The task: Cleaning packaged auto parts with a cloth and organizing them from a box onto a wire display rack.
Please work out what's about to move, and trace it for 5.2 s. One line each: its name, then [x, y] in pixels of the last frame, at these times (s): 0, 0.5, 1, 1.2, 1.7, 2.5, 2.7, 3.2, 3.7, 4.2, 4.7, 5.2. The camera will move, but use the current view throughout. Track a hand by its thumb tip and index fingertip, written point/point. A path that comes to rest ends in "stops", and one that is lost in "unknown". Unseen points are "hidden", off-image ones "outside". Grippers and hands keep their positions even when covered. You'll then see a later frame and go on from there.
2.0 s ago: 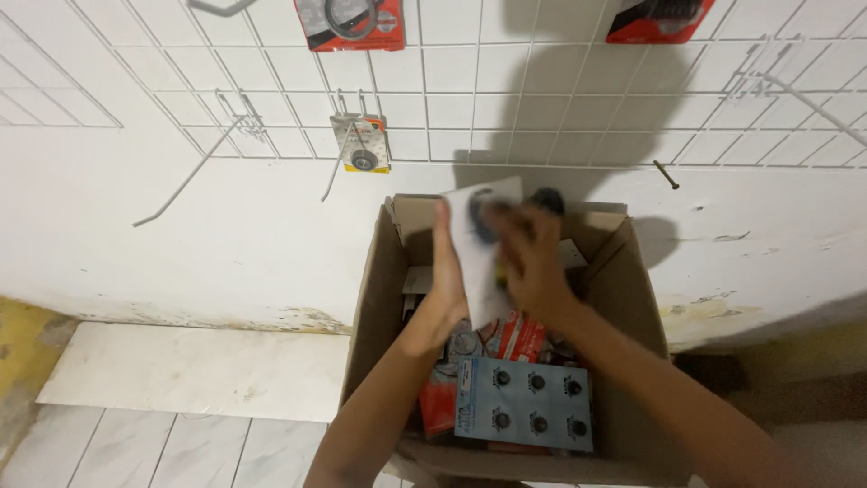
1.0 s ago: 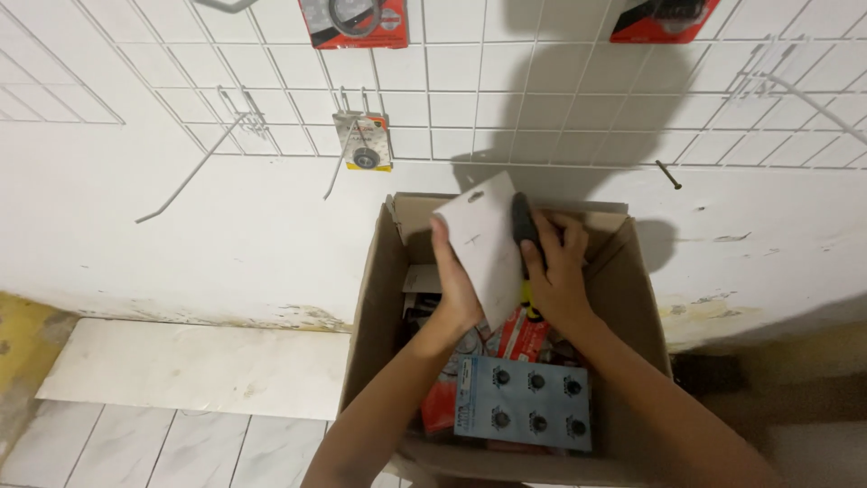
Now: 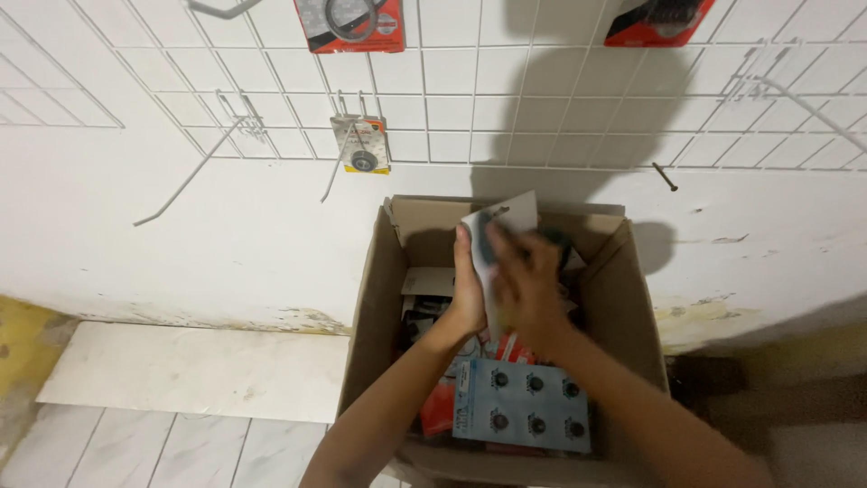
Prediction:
black and orange oil seal blister pack with white back: [501, 260] [510, 272] [509, 260] [509, 272] [499, 270] [504, 276] [483, 250] [487, 254] [467, 245] [457, 237] [473, 247] [481, 251]
dark gray and yellow cloth: [515, 251] [538, 230] [512, 257] [534, 225] [522, 221] [525, 216] [506, 275] [512, 282] [508, 259] [490, 287] [509, 266] [516, 256]
left hand: [463, 226]/[485, 223] [472, 215]/[487, 217] [468, 216]/[480, 220] [470, 205]/[487, 211] [453, 200]/[517, 221] [461, 212]/[519, 221] [433, 204]/[487, 210] [447, 199]/[504, 209] [396, 209]/[457, 193] [382, 222]/[430, 195] [402, 207]/[478, 195] [416, 221]/[470, 213]
right hand: [495, 267]/[497, 225] [530, 236]/[534, 196] [497, 271]/[501, 229] [522, 238]/[525, 199] [504, 247]/[482, 218] [514, 241]/[491, 210] [493, 307]/[465, 285] [502, 325]/[477, 310] [502, 268]/[497, 235] [493, 297]/[487, 263] [503, 283]/[497, 247] [510, 270]/[509, 230]

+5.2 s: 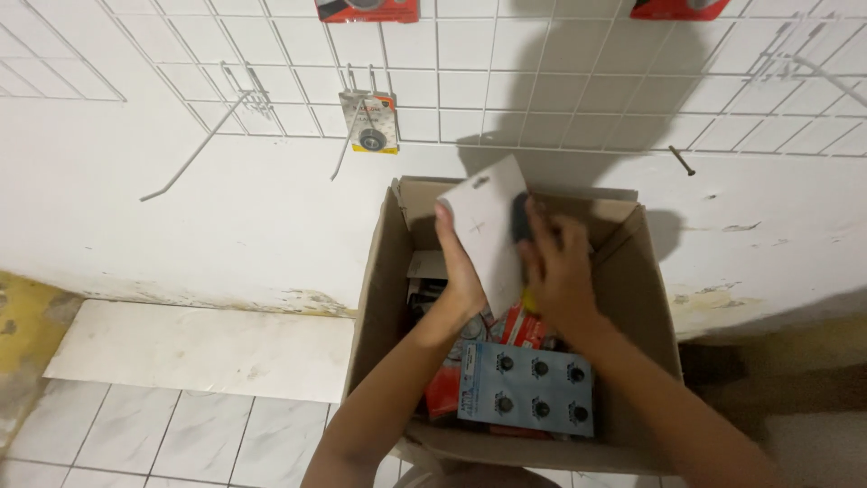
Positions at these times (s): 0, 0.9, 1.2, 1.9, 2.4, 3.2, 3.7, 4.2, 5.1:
black and orange oil seal blister pack with white back: [489, 233] [509, 233] [507, 239] [512, 244] [515, 255] [518, 251] [484, 217] [457, 216] [489, 232]
dark gray and yellow cloth: [524, 240] [514, 252] [518, 244] [512, 246] [524, 231] [520, 229] [497, 270] [512, 251] [511, 250]
left hand: [424, 201]/[478, 195] [452, 223]/[511, 195] [457, 210]/[510, 195] [480, 210]/[507, 204] [481, 200]/[499, 195] [475, 197]/[509, 194] [433, 186]/[483, 172] [374, 202]/[450, 157] [444, 226]/[484, 193]
right hand: [518, 253]/[518, 213] [495, 270]/[495, 232] [505, 256]/[511, 215] [505, 251]/[513, 210] [516, 239]/[521, 200] [504, 250]/[503, 211] [482, 295]/[474, 262] [506, 268]/[497, 239] [498, 266]/[495, 228]

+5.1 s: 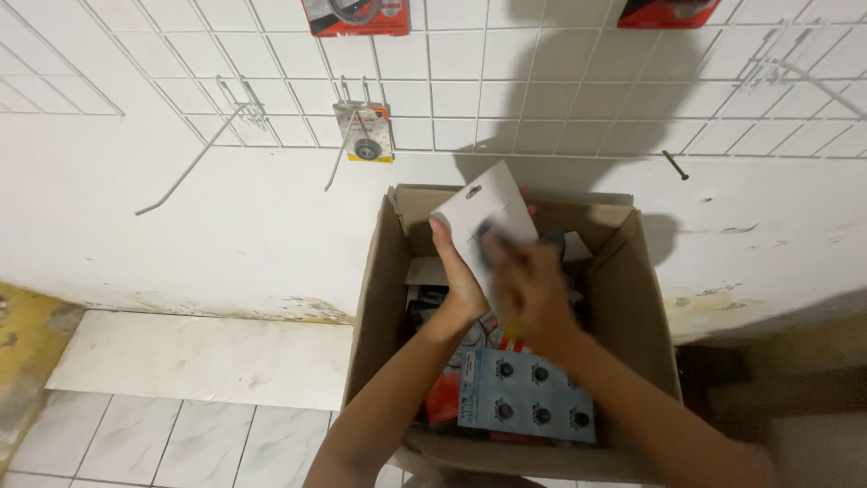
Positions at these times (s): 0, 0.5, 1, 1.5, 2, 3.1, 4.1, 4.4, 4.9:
black and orange oil seal blister pack with white back: [488, 237] [496, 233] [503, 251] [510, 254] [518, 258] [483, 241] [456, 220] [465, 229] [496, 203]
dark gray and yellow cloth: [511, 255] [505, 258] [538, 226] [527, 232] [518, 231] [521, 242] [486, 290] [492, 277] [548, 298]
left hand: [443, 233]/[482, 198] [434, 221]/[499, 196] [455, 207]/[480, 202] [472, 206]/[497, 197] [471, 216]/[504, 210] [419, 195]/[484, 184] [376, 218]/[455, 169] [404, 212]/[466, 179] [476, 204]/[469, 192]
right hand: [498, 271]/[494, 234] [490, 280]/[483, 244] [529, 229]/[535, 190] [528, 229]/[533, 189] [505, 246]/[505, 205] [512, 248]/[511, 211] [478, 306]/[467, 276] [473, 299]/[486, 236] [532, 260]/[541, 220]

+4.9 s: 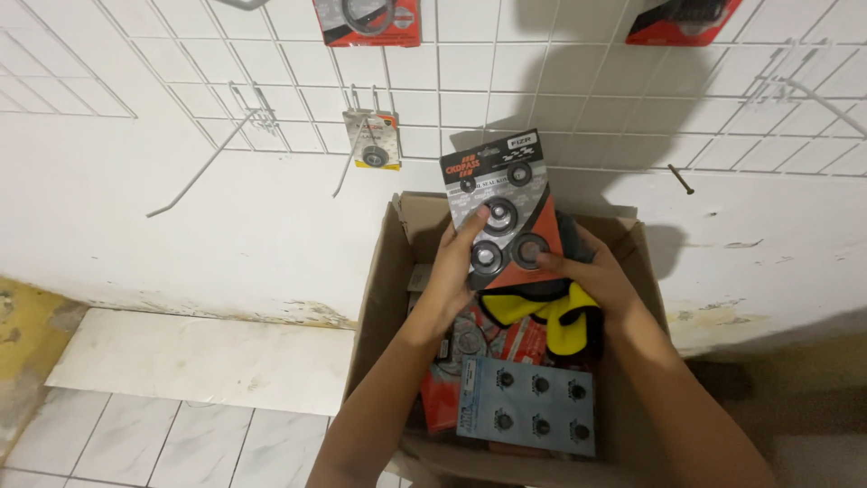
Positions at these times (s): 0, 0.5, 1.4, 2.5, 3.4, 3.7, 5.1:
black and orange oil seal blister pack with white back: [503, 211] [513, 224] [539, 241] [540, 259] [532, 264] [531, 252] [513, 229]
dark gray and yellow cloth: [553, 306] [563, 247] [548, 233] [570, 228] [561, 233] [538, 239] [530, 290]
left hand: [483, 212]/[475, 200] [485, 213]/[500, 211] [529, 235]/[534, 220] [527, 251]/[534, 229] [521, 255]/[533, 223] [486, 220]/[508, 215] [481, 221]/[490, 211]
right hand: [538, 268]/[546, 229] [546, 234]/[549, 202] [544, 240]/[539, 214] [555, 229]/[526, 219] [563, 228]/[533, 217] [531, 251]/[508, 239] [531, 269]/[516, 255]

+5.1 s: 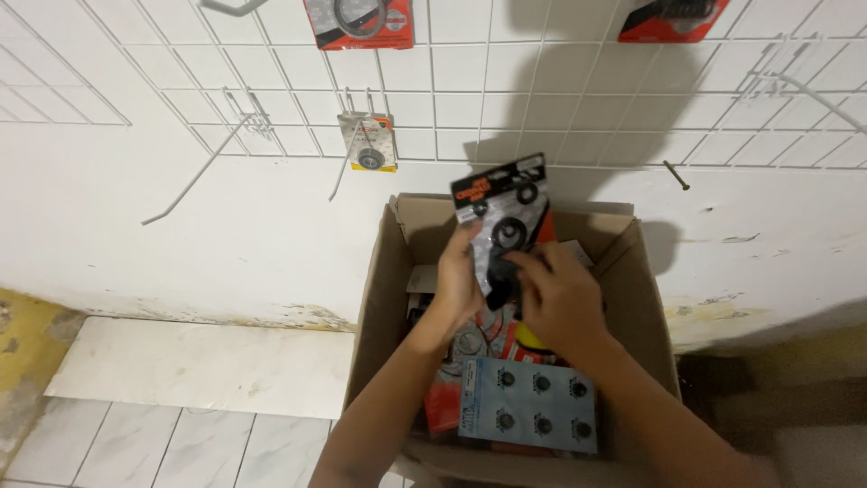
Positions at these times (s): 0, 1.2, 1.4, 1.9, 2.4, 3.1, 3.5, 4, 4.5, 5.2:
black and orange oil seal blister pack with white back: [507, 230] [472, 217] [478, 221] [499, 232] [506, 241] [513, 242] [525, 259] [525, 251] [519, 257] [521, 263]
dark gray and yellow cloth: [524, 291] [536, 296] [546, 287] [548, 262] [558, 249] [557, 232] [570, 226] [546, 226] [564, 220] [564, 226]
left hand: [475, 223]/[484, 213] [425, 206]/[457, 203] [433, 206]/[465, 205] [468, 200]/[469, 205] [482, 203]/[488, 206] [491, 214]/[504, 218] [502, 233]/[524, 240] [495, 227]/[513, 231] [504, 237]/[514, 253] [502, 239]/[519, 249]
right hand: [525, 271]/[509, 257] [515, 279]/[522, 267] [532, 263]/[540, 258] [533, 258]/[524, 244] [563, 238]/[540, 222] [569, 228]/[544, 212] [583, 222]/[551, 212] [542, 227]/[513, 213] [579, 214]/[550, 197] [570, 216]/[540, 203]

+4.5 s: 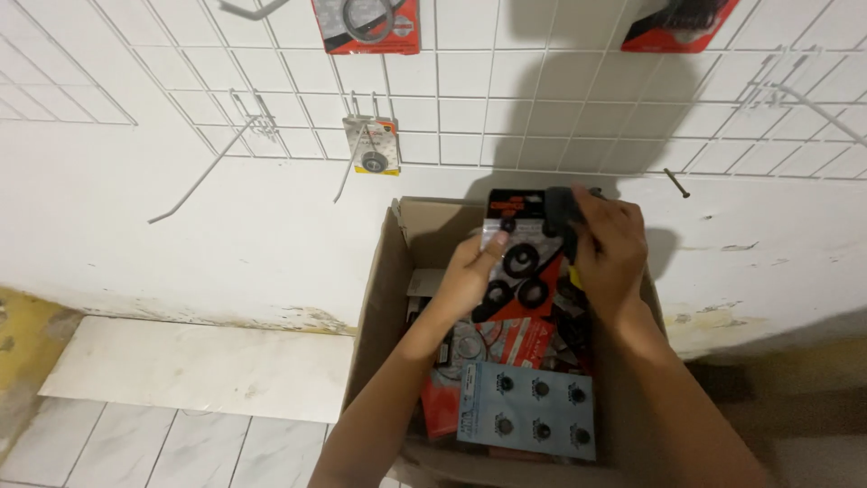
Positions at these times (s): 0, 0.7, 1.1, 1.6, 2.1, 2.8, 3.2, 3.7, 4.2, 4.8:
black and orange oil seal blister pack with white back: [523, 258] [525, 264] [524, 259] [523, 253] [513, 247] [496, 235] [496, 234] [489, 225] [489, 224] [507, 237]
dark gray and yellow cloth: [569, 221] [569, 226] [559, 232] [538, 250] [551, 247] [545, 262] [540, 266] [531, 271] [531, 259] [553, 246]
left hand: [509, 238]/[519, 253] [506, 240]/[523, 249] [498, 220]/[507, 220] [495, 216]/[507, 218] [483, 201]/[495, 206] [462, 198]/[480, 198] [460, 200]/[480, 199] [427, 201]/[473, 202] [436, 203]/[479, 207] [452, 205]/[490, 214]
right hand: [584, 215]/[556, 198] [575, 217]/[546, 204] [556, 233]/[527, 229] [522, 259]/[499, 253] [544, 246]/[516, 236] [541, 260]/[518, 255] [531, 268]/[507, 257] [526, 276]/[499, 270] [527, 279]/[499, 273] [559, 240]/[529, 239]

